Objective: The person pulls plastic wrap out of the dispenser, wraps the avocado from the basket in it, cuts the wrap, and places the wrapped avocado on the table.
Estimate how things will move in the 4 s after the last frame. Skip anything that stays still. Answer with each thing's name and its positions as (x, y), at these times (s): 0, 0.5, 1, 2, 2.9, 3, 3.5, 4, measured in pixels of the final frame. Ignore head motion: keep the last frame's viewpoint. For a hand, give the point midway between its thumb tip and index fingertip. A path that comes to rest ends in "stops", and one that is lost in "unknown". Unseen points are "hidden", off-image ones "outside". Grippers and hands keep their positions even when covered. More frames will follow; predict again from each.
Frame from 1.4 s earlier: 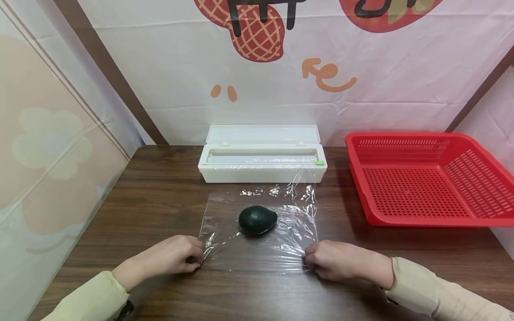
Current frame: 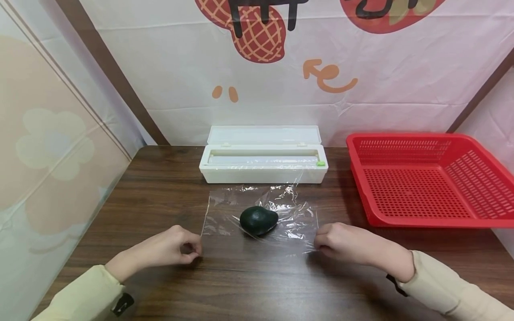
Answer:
clear plastic wrap sheet: (260, 220) (261, 217) (260, 211) stops
left hand: (187, 255) (186, 246) (184, 234) (189, 217) (195, 210) (197, 210) (201, 211) (206, 219)
right hand: (310, 249) (312, 241) (311, 232) (308, 220) (305, 215) (304, 215) (302, 217) (301, 222)

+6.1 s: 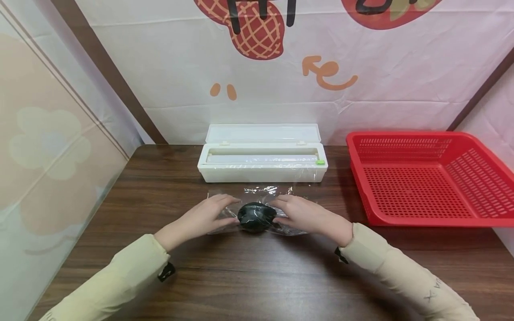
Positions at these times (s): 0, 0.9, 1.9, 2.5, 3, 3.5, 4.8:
clear plastic wrap sheet: (259, 208) (259, 207) (260, 208) (259, 206) (260, 205) (259, 202) (259, 195)
left hand: (229, 211) (243, 213) (244, 218) (243, 217) (242, 215) (242, 216) (245, 202)
right hand: (261, 213) (256, 213) (256, 216) (249, 223) (250, 221) (249, 217) (248, 202)

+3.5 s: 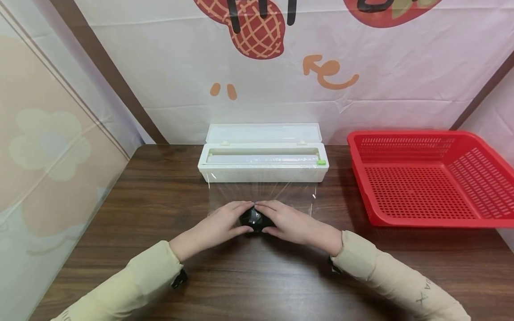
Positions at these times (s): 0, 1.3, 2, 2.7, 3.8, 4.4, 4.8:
dark green avocado: (256, 218) (255, 206) (256, 203) (256, 195) (256, 192) (256, 193) (258, 195)
clear plastic wrap sheet: (259, 202) (259, 195) (259, 193) (259, 190) (258, 189) (258, 190) (264, 193)
left hand: (243, 216) (245, 203) (246, 203) (246, 194) (247, 190) stops
right hand: (250, 218) (248, 202) (250, 198) (251, 195) (250, 189) (254, 187) (268, 178)

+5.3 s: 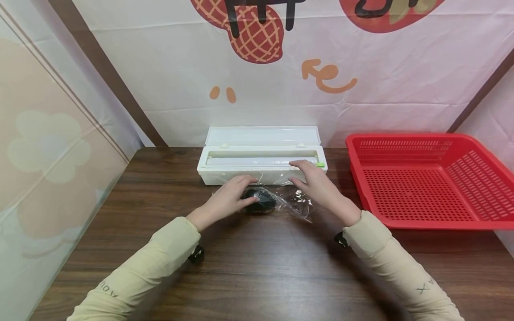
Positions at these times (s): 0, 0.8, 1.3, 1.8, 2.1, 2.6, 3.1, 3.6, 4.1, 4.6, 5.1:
dark green avocado: (259, 201) (268, 222) stops
clear plastic wrap sheet: (264, 197) (288, 209) stops
left hand: (248, 189) (257, 181) (261, 173) (266, 167) (270, 165) (277, 161) (287, 157) (294, 157) (301, 156) (307, 161) (307, 163)
right hand: (279, 171) (291, 161) (296, 159) (301, 160) (304, 161) stops

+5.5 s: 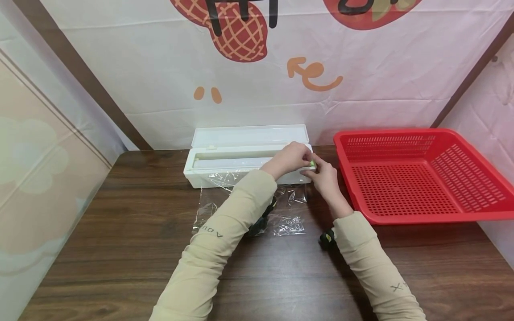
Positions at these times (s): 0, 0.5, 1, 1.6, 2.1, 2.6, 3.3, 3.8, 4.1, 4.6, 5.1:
green slide cutter: (310, 163) (309, 164) (309, 163) (309, 162) (309, 164) (309, 164) (309, 164) (308, 165) (308, 165) (305, 165) (299, 165)
left hand: (299, 165) (296, 164) (294, 163) (296, 162) (297, 163) (296, 164) (295, 163) (294, 164) (293, 164) (292, 164) (287, 164)

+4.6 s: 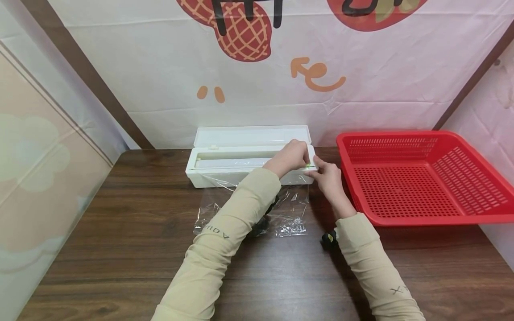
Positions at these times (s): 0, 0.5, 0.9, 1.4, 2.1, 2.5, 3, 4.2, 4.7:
green slide cutter: (308, 165) (301, 165) (301, 164) (301, 164) (299, 164) (297, 165) (295, 165) (291, 165) (289, 165)
left hand: (294, 165) (289, 164) (288, 163) (288, 163) (286, 164) (285, 165) (284, 165) (280, 165) (279, 166)

